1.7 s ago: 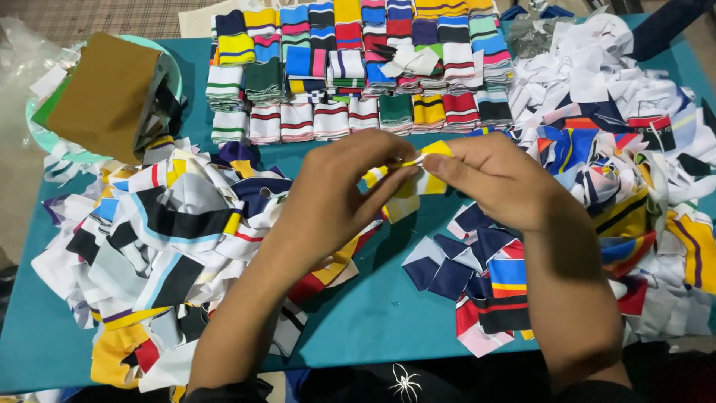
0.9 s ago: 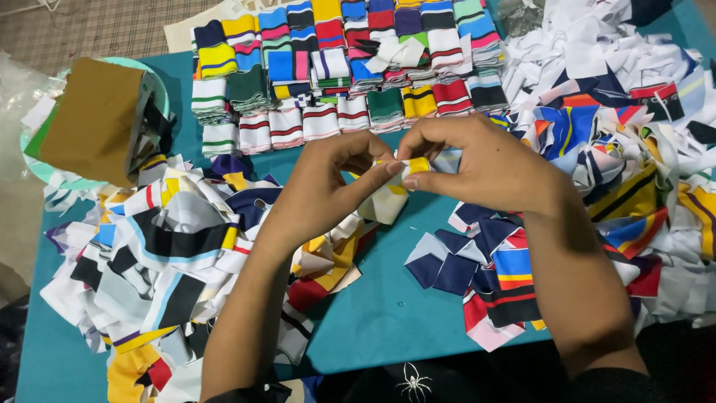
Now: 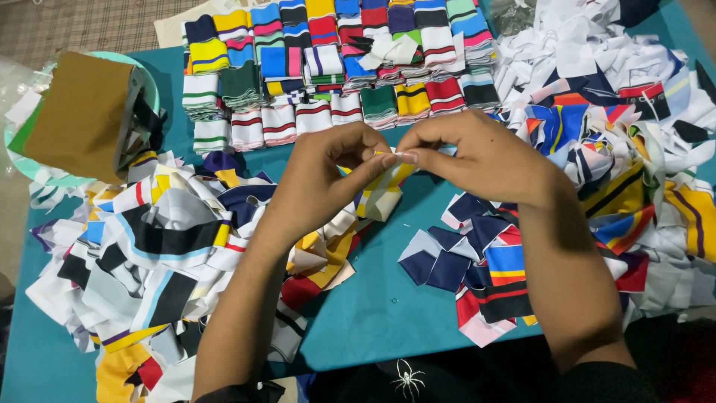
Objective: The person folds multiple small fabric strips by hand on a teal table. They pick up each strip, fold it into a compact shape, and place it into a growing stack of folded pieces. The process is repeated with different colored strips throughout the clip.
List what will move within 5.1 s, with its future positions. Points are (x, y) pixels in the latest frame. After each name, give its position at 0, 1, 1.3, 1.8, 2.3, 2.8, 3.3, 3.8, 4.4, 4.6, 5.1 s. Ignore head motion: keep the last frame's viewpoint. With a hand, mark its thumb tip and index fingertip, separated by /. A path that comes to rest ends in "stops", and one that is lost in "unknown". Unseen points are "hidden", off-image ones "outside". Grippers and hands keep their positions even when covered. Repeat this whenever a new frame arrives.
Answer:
yellow and white striped fabric strip: (386, 182) (383, 177) (412, 188) (388, 197) (386, 194) (385, 189) (387, 187) (386, 183) (388, 170) stops
left hand: (397, 159)/(391, 165) (392, 149)/(392, 139) (390, 261)/(413, 248) (395, 172)/(393, 159) (393, 149)/(391, 140) (386, 142)/(385, 135) (383, 136)/(382, 139) (380, 131)/(381, 135) (386, 140)/(383, 131) (397, 152)/(393, 139) (390, 139)/(393, 126)
right hand: (401, 154)/(390, 164) (401, 149)/(387, 147) (427, 124)/(412, 120) (415, 151)/(394, 150) (409, 146)/(392, 148) (408, 144)/(391, 144) (404, 133)/(386, 143) (408, 139)/(391, 143) (402, 143)/(389, 134) stops

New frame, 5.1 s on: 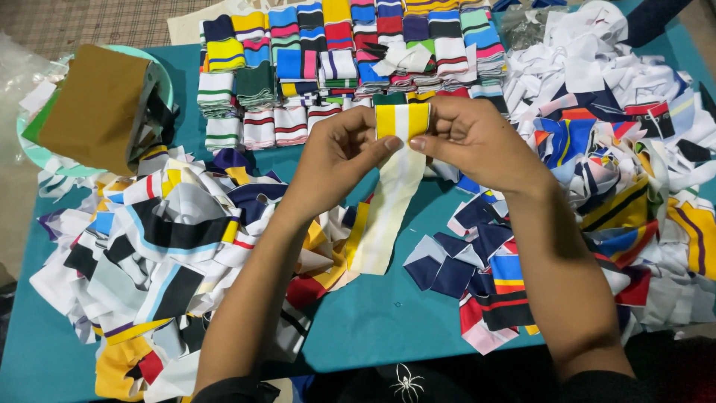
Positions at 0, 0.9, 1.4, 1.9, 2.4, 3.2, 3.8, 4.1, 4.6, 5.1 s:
yellow and white striped fabric strip: (401, 162) (392, 163) (400, 152) (401, 147) (392, 159) (395, 137) (394, 164) (392, 157) (390, 135) (397, 131)
left hand: (405, 137)/(408, 125) (395, 141)/(396, 124) (398, 138)/(399, 134) (391, 141)/(402, 132) (396, 143)/(397, 125) (405, 139)/(401, 132) (389, 139)/(400, 136) (396, 145)/(395, 127) (394, 135)/(392, 128) (390, 141)/(400, 131)
right hand: (417, 143)/(402, 129) (420, 130)/(400, 103) (407, 135)/(394, 123) (410, 135)/(399, 123) (429, 123)/(404, 103) (398, 134)/(389, 118) (427, 129)/(407, 127) (410, 141)/(393, 119) (395, 140)/(388, 123) (403, 138)/(393, 116)

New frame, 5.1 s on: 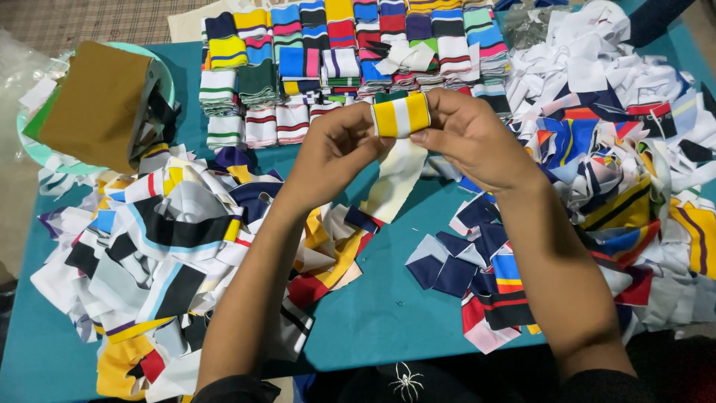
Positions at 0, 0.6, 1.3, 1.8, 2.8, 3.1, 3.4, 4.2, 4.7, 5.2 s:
yellow and white striped fabric strip: (401, 129) (395, 151) (393, 125) (403, 151) (400, 132) (390, 119) (400, 119) (396, 133) (392, 119) (394, 146)
left hand: (394, 138)/(404, 128) (394, 140)/(398, 125) (401, 130)/(399, 124) (370, 134)/(400, 128) (402, 143)/(399, 121) (394, 125)/(392, 119) (387, 133)/(398, 122) (393, 136)/(389, 103) (394, 133)/(395, 120) (372, 122)/(391, 118)
right hand: (406, 136)/(397, 113) (433, 119)/(409, 101) (397, 137)/(386, 118) (429, 127)/(415, 121) (414, 123)/(404, 113) (398, 128)/(391, 111) (406, 128)/(398, 106) (404, 131)/(393, 120) (395, 131)/(387, 105) (424, 120)/(406, 114)

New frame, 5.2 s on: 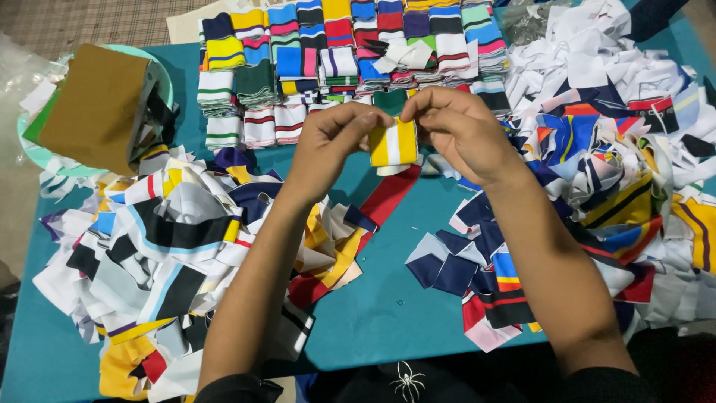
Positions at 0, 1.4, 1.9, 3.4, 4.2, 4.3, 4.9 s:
yellow and white striped fabric strip: (393, 144) (388, 132) (392, 113) (370, 158) (358, 104) stops
left hand: (371, 120)/(389, 116) (383, 121)/(383, 122) (390, 133)/(397, 116) (366, 150)/(366, 146) (351, 99)/(347, 103) (346, 104)/(341, 105) (356, 122)/(361, 106)
right hand: (423, 118)/(405, 112) (390, 141)/(380, 129) (396, 133)/(385, 108) (382, 160)/(374, 152) (377, 158)/(372, 140) (377, 158)/(371, 143) (380, 158)/(371, 147)

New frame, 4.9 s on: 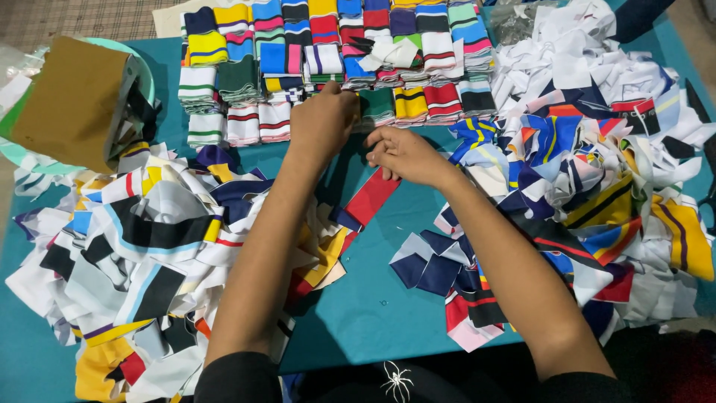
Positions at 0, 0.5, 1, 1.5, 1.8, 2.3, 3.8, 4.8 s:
yellow and white striped fabric strip: (354, 105) (339, 103) stops
navy fabric strip with pale blue back: (345, 219) (345, 219) (345, 219) (350, 179) (349, 171) (350, 170) (347, 164) (425, 100)
left hand: (349, 120)/(354, 104) (358, 139)/(366, 114) (333, 165)/(331, 161) (337, 161)/(337, 164) (346, 188)/(338, 181) (341, 184)/(336, 191) (336, 176)/(336, 178) (327, 153)/(311, 171)
right hand: (374, 157)/(365, 146) (368, 162)/(365, 155) (344, 217)/(342, 198) (362, 166)/(353, 170) (365, 146)/(362, 156) (366, 144)/(367, 154) (363, 147)/(360, 154) (609, 13)/(612, 15)

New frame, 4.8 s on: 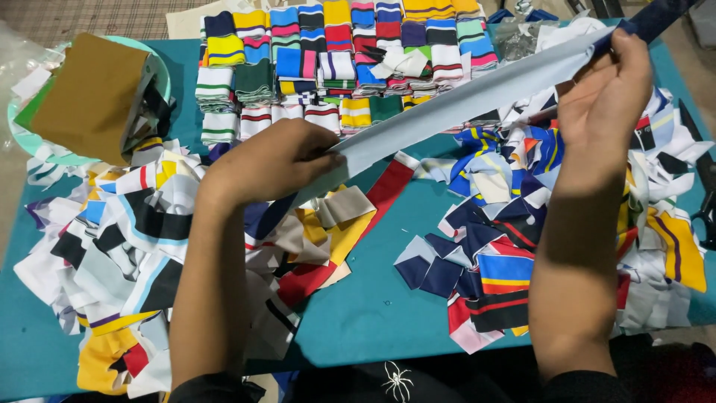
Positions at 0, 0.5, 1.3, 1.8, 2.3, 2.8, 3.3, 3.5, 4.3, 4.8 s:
navy fabric strip with pale blue back: (447, 112) (428, 151) (521, 130) (494, 159) (440, 184) (432, 185) (409, 193) (403, 208) (386, 198) (398, 196)
left hand: (344, 159)/(326, 177) (426, 163)/(435, 154) (387, 183)/(390, 167) (462, 206)/(470, 103) (389, 202)/(408, 232) (453, 194)/(455, 126) (400, 225)/(401, 198) (427, 199)/(415, 189) (401, 143)/(403, 145) (407, 154)/(410, 157)
right hand: (617, 38)/(619, 40) (431, 168)/(415, 132) (715, 38)/(653, 50) (531, 158)/(502, 147) (495, 182)/(478, 162) (444, 183)/(435, 172) (439, 194)/(427, 169) (434, 193)/(418, 163) (434, 167)/(427, 138) (436, 155)/(426, 149)

